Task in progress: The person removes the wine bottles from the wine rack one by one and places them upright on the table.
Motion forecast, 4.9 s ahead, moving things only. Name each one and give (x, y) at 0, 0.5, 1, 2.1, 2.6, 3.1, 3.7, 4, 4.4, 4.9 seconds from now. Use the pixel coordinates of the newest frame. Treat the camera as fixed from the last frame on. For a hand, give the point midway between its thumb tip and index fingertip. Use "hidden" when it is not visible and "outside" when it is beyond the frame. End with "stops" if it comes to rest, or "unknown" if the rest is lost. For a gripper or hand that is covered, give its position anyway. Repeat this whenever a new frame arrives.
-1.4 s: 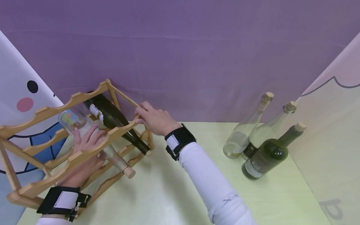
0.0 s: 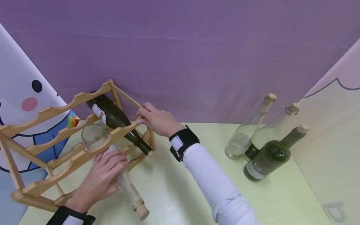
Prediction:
clear glass bottle with cork: (110, 164) (112, 165) (118, 169) (132, 173) (140, 176) (157, 186) (174, 192) (180, 192) (186, 181) (187, 160)
left hand: (124, 167) (132, 169) (135, 171) (146, 171) (154, 173) (167, 182) (186, 189) (190, 187) (193, 178) (195, 158)
right hand: (138, 119) (136, 116) (136, 116) (159, 112) (176, 115) (187, 117) (192, 126) (193, 127) (194, 127) (195, 129)

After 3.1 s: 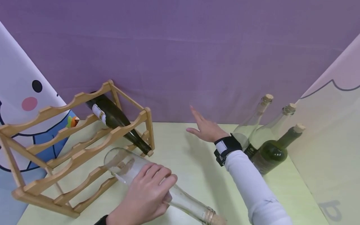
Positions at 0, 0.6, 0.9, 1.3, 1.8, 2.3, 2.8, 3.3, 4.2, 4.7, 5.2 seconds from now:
clear glass bottle with cork: (156, 184) (174, 190) (179, 190) (185, 180) (186, 160) (186, 147) (183, 145) (183, 143) (189, 141) (191, 142) (192, 152)
left hand: (167, 180) (185, 187) (189, 186) (192, 177) (194, 158) (196, 147) (194, 143) (194, 141) (194, 139) (191, 142) (187, 143)
right hand: (186, 118) (191, 126) (192, 127) (193, 127) (194, 129) (193, 131) (200, 135) (197, 138) (191, 136) (190, 131) (188, 129)

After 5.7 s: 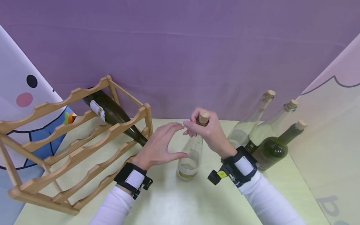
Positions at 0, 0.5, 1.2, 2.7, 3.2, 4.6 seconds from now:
clear glass bottle with cork: (192, 154) (193, 154) (213, 153) (245, 148) (249, 147) (250, 145)
left hand: (184, 139) (180, 137) (179, 137) (177, 136) (176, 136) (157, 130)
right hand: (187, 125) (186, 131) (211, 129) (247, 121) (252, 119) (268, 99)

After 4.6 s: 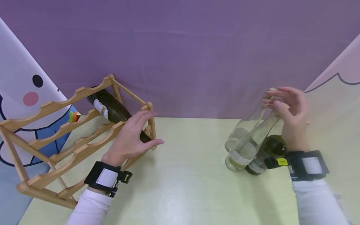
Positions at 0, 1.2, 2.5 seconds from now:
left hand: (159, 128) (158, 139) (135, 124)
right hand: (270, 97) (145, 106) (141, 110)

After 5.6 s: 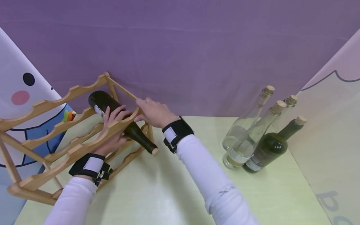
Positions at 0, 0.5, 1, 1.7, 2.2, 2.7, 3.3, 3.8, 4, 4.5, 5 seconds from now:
dark green bottle with small white label: (119, 119) (121, 119) (128, 126) (130, 130) (138, 137) (142, 140) (142, 141) (144, 143) (147, 145) (153, 150) (158, 154)
left hand: (134, 125) (136, 125) (139, 131) (145, 139) (152, 145) (159, 146) (160, 148) (161, 150) (163, 150) (167, 152) (171, 156)
right hand: (137, 115) (137, 115) (137, 115) (138, 115) (137, 115) (137, 115) (141, 109) (166, 105) (175, 107) (185, 110) (191, 114)

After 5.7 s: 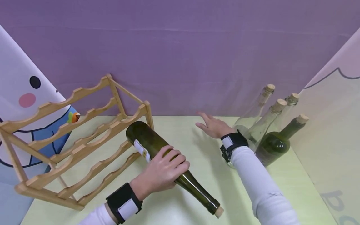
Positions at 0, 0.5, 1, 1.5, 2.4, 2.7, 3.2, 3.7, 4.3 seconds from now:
dark green bottle with small white label: (167, 162) (177, 161) (179, 151) (177, 144) (175, 140) stops
left hand: (179, 164) (189, 163) (190, 151) (187, 142) (186, 137) stops
right hand: (194, 118) (195, 120) (194, 123) (195, 123) (205, 102) (209, 98) (199, 117) (177, 127) (178, 129)

